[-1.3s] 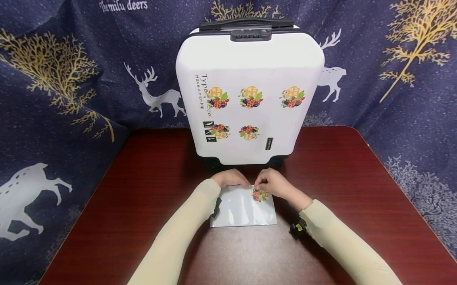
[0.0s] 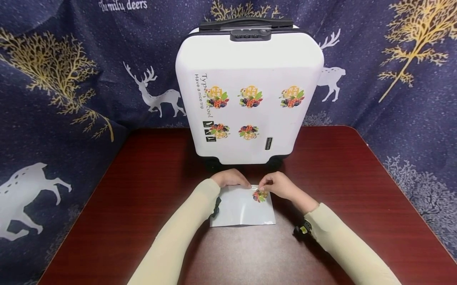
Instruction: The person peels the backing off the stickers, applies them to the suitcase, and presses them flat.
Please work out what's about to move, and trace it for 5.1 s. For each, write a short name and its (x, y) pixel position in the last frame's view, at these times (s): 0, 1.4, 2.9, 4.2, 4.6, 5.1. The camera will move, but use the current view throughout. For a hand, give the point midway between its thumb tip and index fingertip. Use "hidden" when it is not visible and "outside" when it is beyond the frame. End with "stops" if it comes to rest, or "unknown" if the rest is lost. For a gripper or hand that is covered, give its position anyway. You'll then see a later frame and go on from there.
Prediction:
colorful fruit sticker: (260, 196) (261, 195) (267, 193) (278, 155) (281, 142) (282, 138)
right hand: (260, 189) (264, 189) (270, 187) (286, 155) (291, 143) (291, 138)

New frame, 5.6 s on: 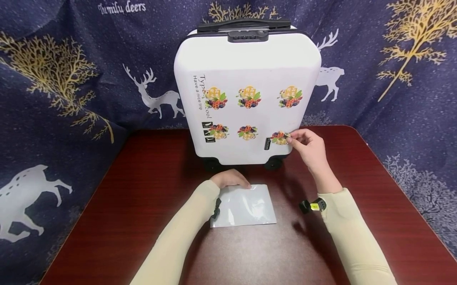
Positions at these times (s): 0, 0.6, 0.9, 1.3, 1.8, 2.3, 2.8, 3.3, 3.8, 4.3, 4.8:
right hand: (290, 137) (290, 135) (290, 134) (289, 132) (289, 132) (290, 133) (291, 133) (291, 140) (274, 168) (265, 183) (263, 184)

